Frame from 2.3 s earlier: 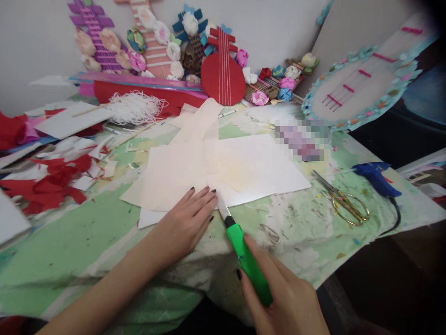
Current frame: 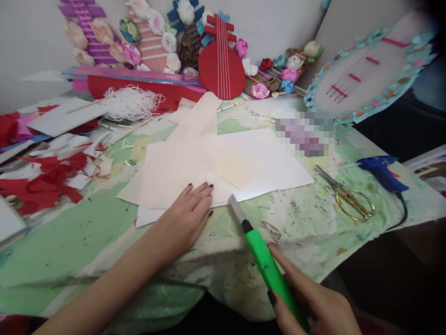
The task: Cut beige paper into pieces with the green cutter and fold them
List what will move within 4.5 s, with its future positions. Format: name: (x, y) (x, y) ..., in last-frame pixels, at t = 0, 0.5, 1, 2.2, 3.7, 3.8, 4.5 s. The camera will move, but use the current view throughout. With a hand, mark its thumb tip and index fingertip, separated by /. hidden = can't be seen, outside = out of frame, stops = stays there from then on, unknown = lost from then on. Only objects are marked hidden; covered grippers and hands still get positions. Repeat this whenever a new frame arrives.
green utility cutter: (265, 261) (264, 153) (237, 142) (231, 155) (232, 160) stops
left hand: (209, 211)/(215, 200) (209, 177)/(204, 170) (210, 189)/(202, 177) (201, 182)/(202, 175) (211, 177)/(195, 183) (210, 178)/(195, 183) (205, 178)/(194, 186)
right hand: (281, 294)/(266, 248) (266, 166)/(266, 164) (241, 147)/(236, 139) (241, 146)/(226, 154) (231, 164)/(224, 167) stops

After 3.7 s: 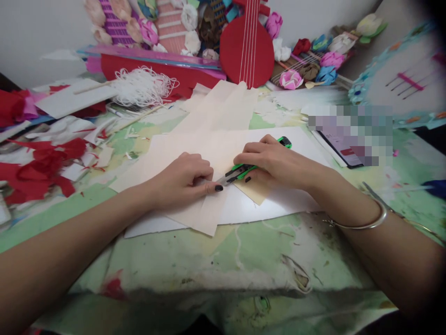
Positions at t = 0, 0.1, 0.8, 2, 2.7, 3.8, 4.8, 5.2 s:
green utility cutter: (249, 165) (249, 165) (251, 166) (254, 171) (249, 176) (249, 179) (250, 181) (253, 180)
right hand: (248, 169)/(238, 171) (247, 169)/(238, 170) (249, 170)/(236, 173) (255, 175)/(241, 177) (246, 180)/(233, 180) (243, 185)/(233, 184) (246, 189)/(236, 188) (250, 187)/(239, 188)

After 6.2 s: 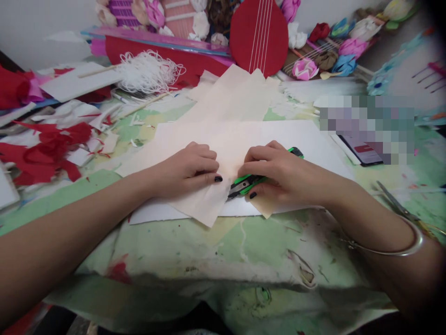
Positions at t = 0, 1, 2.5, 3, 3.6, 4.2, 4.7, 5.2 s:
green utility cutter: (258, 178) (265, 181) (264, 183) (259, 186) (262, 184) (261, 188) (265, 188) (259, 192)
right hand: (253, 187)/(243, 185) (259, 190)/(249, 190) (259, 194)/(248, 192) (253, 196)/(242, 193) (254, 197)/(246, 192) (255, 198)/(245, 194) (258, 197)/(248, 196) (254, 201)/(244, 200)

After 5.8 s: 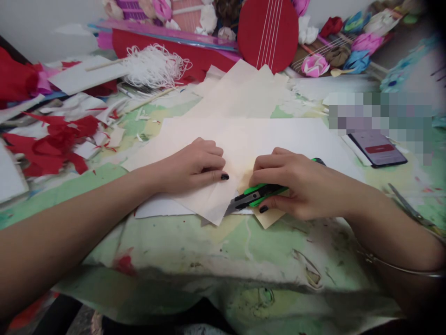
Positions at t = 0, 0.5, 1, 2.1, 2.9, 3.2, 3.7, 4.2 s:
green utility cutter: (270, 188) (273, 190) (266, 195) (316, 153) (331, 151) (334, 139) (371, 125) (402, 122)
large beige paper sheet: (218, 119) (218, 119) (218, 119) (218, 119) (195, 127) (199, 134) (203, 134) (220, 143)
small creased beige paper piece: (209, 194) (210, 194) (209, 193) (206, 195) (143, 195) (164, 192) stops
left hand: (226, 173)/(208, 179) (225, 174)/(208, 179) (227, 174)/(208, 179) (223, 172)/(202, 177) (175, 173)/(153, 174) (212, 132)/(206, 142) (226, 154)/(215, 161) (230, 188)/(221, 193)
right hand: (264, 198)/(256, 198) (268, 198)/(260, 200) (262, 205)/(254, 203) (295, 149)/(305, 147) (313, 128)/(319, 136) (325, 112)/(326, 116) (366, 103)/(364, 100) (392, 123)/(397, 95)

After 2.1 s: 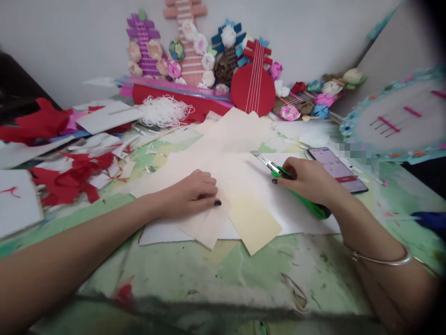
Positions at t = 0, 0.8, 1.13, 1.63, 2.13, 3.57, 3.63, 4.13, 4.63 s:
green utility cutter: (294, 183) (306, 181) (306, 173) (329, 165) (348, 164) (347, 144) (347, 146) (358, 180) (320, 160)
large beige paper sheet: (213, 156) (196, 163) (199, 168) (203, 168) (217, 177) (219, 177) (219, 177) (218, 197) (212, 201)
small creased beige paper piece: (203, 221) (149, 222) (167, 220) (167, 220) (167, 220) hidden hidden (120, 223) (176, 194)
left hand: (219, 201)/(201, 205) (179, 202)/(159, 203) (210, 167)/(205, 174) (221, 185)/(212, 190) (224, 215)/(217, 219) (181, 141)/(173, 139) (178, 143)/(171, 142) (157, 227)/(154, 228) (206, 179)/(196, 179)
right hand: (278, 179)/(285, 178) (290, 163)/(296, 170) (296, 153)/(298, 155) (322, 149)/(321, 146) (341, 164)/(341, 145) (333, 135)/(333, 135) (330, 139)/(331, 139) (338, 189)/(327, 184) (306, 168)/(307, 162)

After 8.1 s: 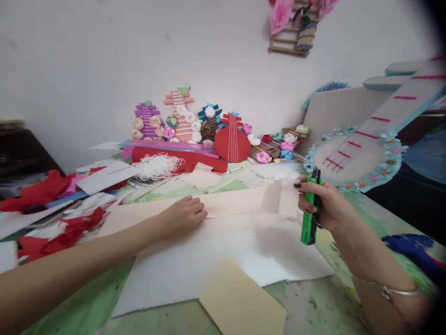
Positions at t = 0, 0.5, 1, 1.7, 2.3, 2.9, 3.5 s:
green utility cutter: (311, 207) (312, 208) (307, 214) (292, 227) (287, 228) (285, 222) (288, 235)
large beige paper sheet: (195, 216) (196, 216) (186, 204) (125, 200) (116, 199) stops
small creased beige paper piece: (280, 199) (288, 201) (283, 207) (255, 228) (253, 228) (253, 209) (259, 226)
small beige paper piece: (200, 176) (200, 176) (200, 176) (200, 176) (199, 173) (208, 164) (205, 224)
left hand: (200, 212)/(196, 219) (204, 209)/(203, 194) (202, 191)/(199, 188) (150, 166)/(144, 167) (214, 182)/(210, 177) (204, 169)/(203, 167) (198, 233)/(204, 224)
right hand: (296, 188)/(301, 183) (297, 189)/(299, 185) (291, 194)/(293, 190) (271, 208)/(269, 203) (266, 210)/(266, 206) (269, 199)/(274, 197) (260, 215)/(266, 214)

